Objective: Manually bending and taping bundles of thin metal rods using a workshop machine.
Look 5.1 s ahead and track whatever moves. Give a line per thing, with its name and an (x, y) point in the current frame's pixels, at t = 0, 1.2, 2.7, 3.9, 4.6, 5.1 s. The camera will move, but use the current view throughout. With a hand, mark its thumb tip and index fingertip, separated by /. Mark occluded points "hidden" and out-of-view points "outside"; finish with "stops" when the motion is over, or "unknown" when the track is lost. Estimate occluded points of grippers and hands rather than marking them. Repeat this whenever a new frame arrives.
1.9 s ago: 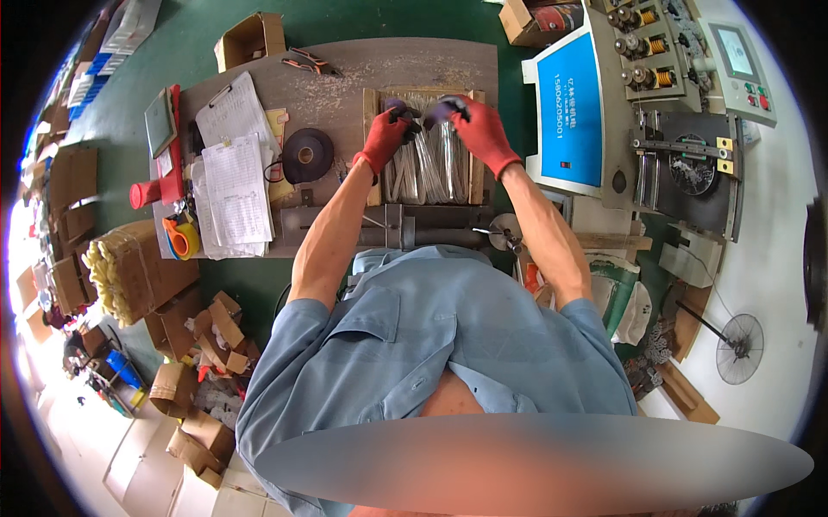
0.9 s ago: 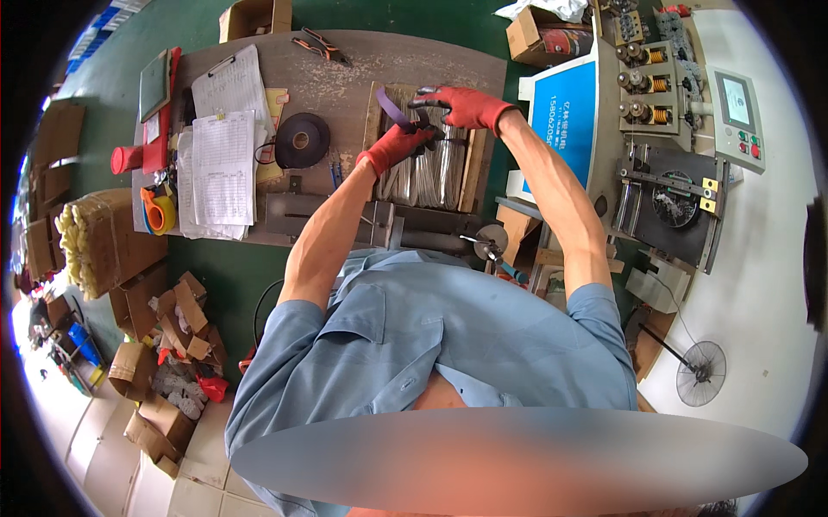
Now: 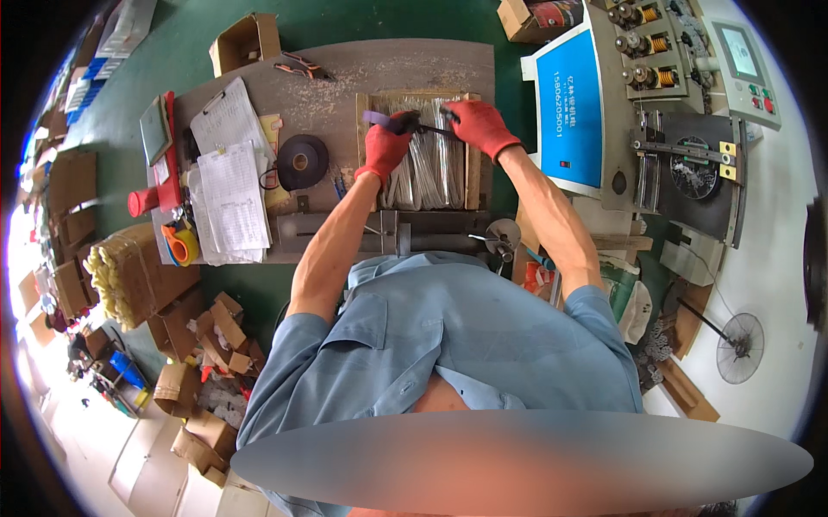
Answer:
strip of dark purple tape: (422, 127) (409, 141) (414, 151) (407, 140) (379, 136) (377, 137)
left hand: (410, 132)/(415, 115) (377, 152)/(372, 142) (305, 141)/(299, 157) (298, 128)/(307, 125) (407, 135)/(402, 141) (388, 136)/(395, 141)
right hand: (448, 124)/(442, 108) (469, 144)/(466, 143) (473, 170)/(471, 161) (450, 137)/(455, 137) (448, 135)/(452, 135) (434, 138)/(442, 135)

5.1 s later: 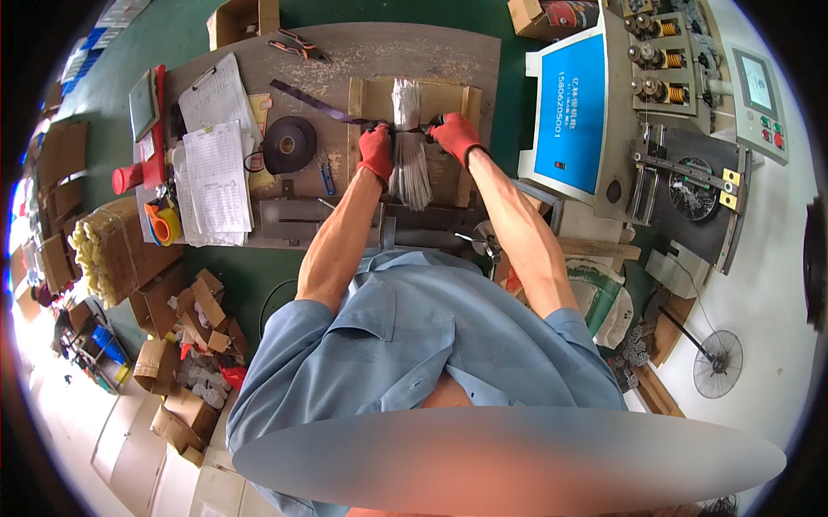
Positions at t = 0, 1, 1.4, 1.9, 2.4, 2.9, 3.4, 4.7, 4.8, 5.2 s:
bundle of thin metal rods: (409, 142) (400, 191) (394, 194) (388, 191) (380, 193) (378, 194) (384, 198) (374, 195) (374, 194) (383, 194)
strip of dark purple tape: (369, 123) (369, 146) (367, 145) (359, 145) (365, 145) (364, 142) (370, 141) stops
left hand: (381, 122)/(387, 128) (374, 177)/(380, 174) (361, 178)/(372, 174) (357, 174)/(365, 170) (357, 174)/(367, 165) (377, 182)/(378, 170) (373, 168)/(380, 162) (349, 168)/(355, 162) (350, 167)/(358, 160) (352, 162)/(366, 158)
right hand: (429, 130)/(437, 126) (426, 201)/(419, 181) (419, 223)/(426, 211) (420, 212)/(422, 195) (407, 192)/(408, 178) (402, 185)/(404, 173) (413, 194)/(412, 180) (405, 211)/(412, 186) (405, 209)/(412, 184) (420, 215)/(423, 188)

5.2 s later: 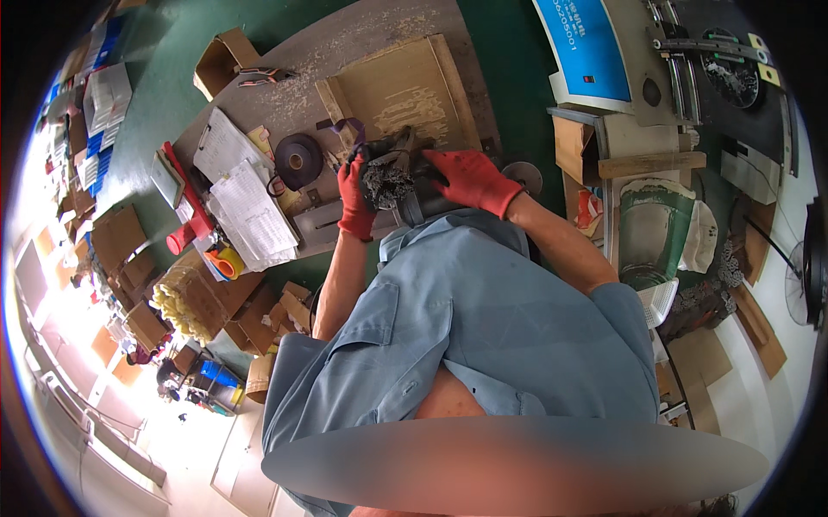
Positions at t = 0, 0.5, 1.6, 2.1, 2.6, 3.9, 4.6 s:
bundle of thin metal rods: (391, 174) (392, 169) (399, 165) (407, 167) (407, 170) (403, 184) (403, 190)
strip of dark purple tape: (357, 129) (353, 133) (377, 110) (389, 112) (369, 122) (389, 147) (384, 159)
left hand: (351, 157)/(367, 146) (347, 157)/(362, 150) (393, 121)/(408, 116) (418, 132)/(429, 134) (416, 134)/(427, 131) (402, 166)/(407, 144) (393, 166)/(402, 132)
right hand: (431, 184)/(425, 156) (440, 195)/(436, 178) (455, 152)/(435, 136) (358, 54)/(346, 56) (362, 90)/(358, 110) (426, 145)/(414, 145) (407, 151)/(393, 152)

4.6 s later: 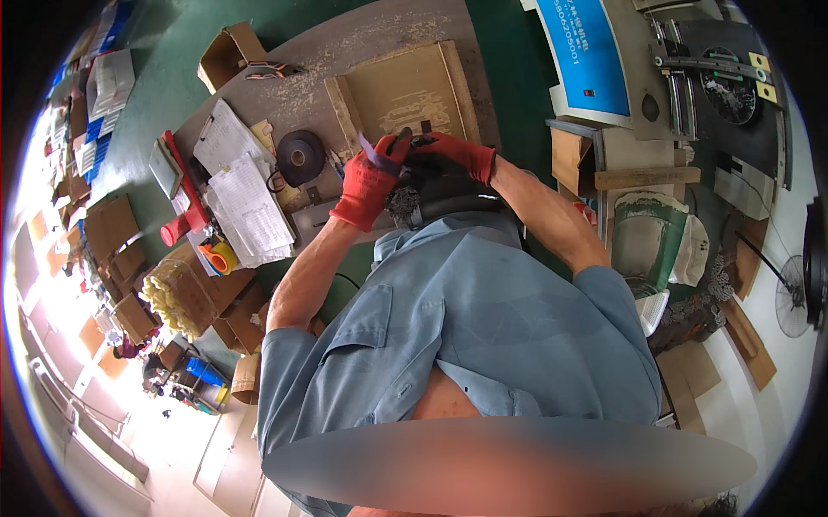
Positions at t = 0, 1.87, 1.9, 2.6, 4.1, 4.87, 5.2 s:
strip of dark purple tape: (388, 159) (403, 141) (404, 139) (423, 126) (428, 121) (377, 112) (381, 129)
left hand: (397, 167)/(409, 133) (395, 175)/(392, 151) (394, 174)/(391, 151) (385, 185)/(381, 169) (370, 147)/(382, 159) (411, 156)/(422, 153) (394, 140)/(408, 145)
right hand: (411, 153)/(398, 153) (475, 135)/(477, 127) (458, 139)/(461, 133) (437, 136)/(426, 139) (449, 136)/(439, 140) (389, 114)/(382, 98) (402, 137)/(398, 130)

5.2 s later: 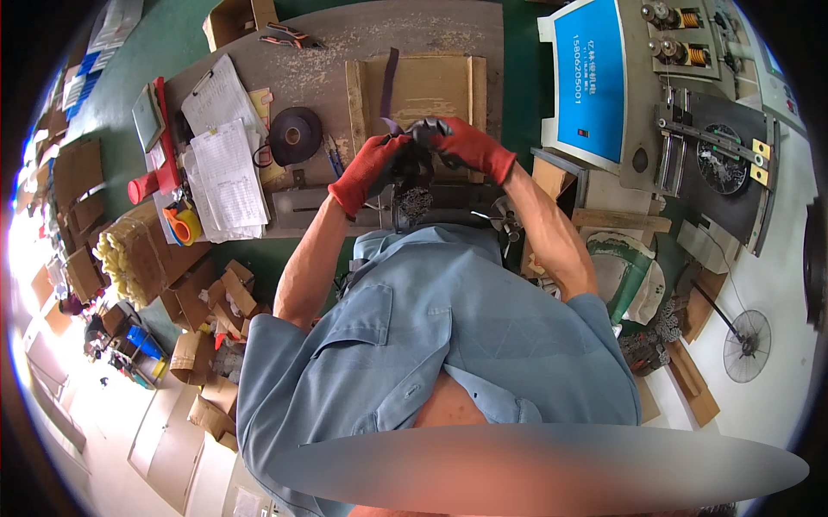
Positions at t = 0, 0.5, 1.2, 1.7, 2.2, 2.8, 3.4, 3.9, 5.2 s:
strip of dark purple tape: (395, 127) (401, 127) (401, 126) (404, 128) (417, 137) (406, 149) stops
left hand: (405, 141)/(415, 148) (404, 149)/(412, 135) (410, 156)/(420, 139) (411, 138)/(412, 140) (409, 153)/(415, 144) (405, 161)/(401, 122) (407, 165)/(403, 137) (411, 166)/(406, 154) (393, 148)/(406, 141)
right hand: (417, 140)/(411, 131) (441, 158)/(435, 146) (427, 160)/(422, 131) (423, 167)/(428, 142) (428, 155)/(435, 140) (427, 161)/(421, 158) (435, 172)/(425, 174) (430, 172)/(419, 165) (427, 162)/(423, 154)

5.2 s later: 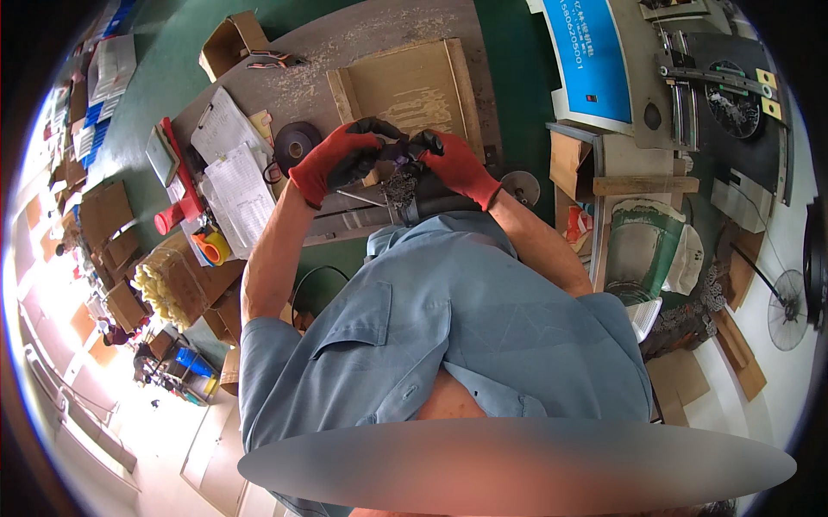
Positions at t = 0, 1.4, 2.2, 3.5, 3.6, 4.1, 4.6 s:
bundle of thin metal rods: (401, 180) (414, 160) (416, 103) (410, 99) (409, 99) (417, 98) (428, 107)
strip of dark purple tape: (395, 150) (414, 129) (424, 77) (401, 70) (394, 67) hidden hidden
left hand: (379, 144)/(392, 136) (439, 172)/(403, 137) (431, 117)/(412, 88) (433, 100)/(404, 76) (432, 101)/(402, 74) (427, 102)/(406, 75) (432, 106)/(401, 68)
right hand: (420, 153)/(416, 145) (451, 165)/(443, 124) (409, 112)/(400, 99) unknown

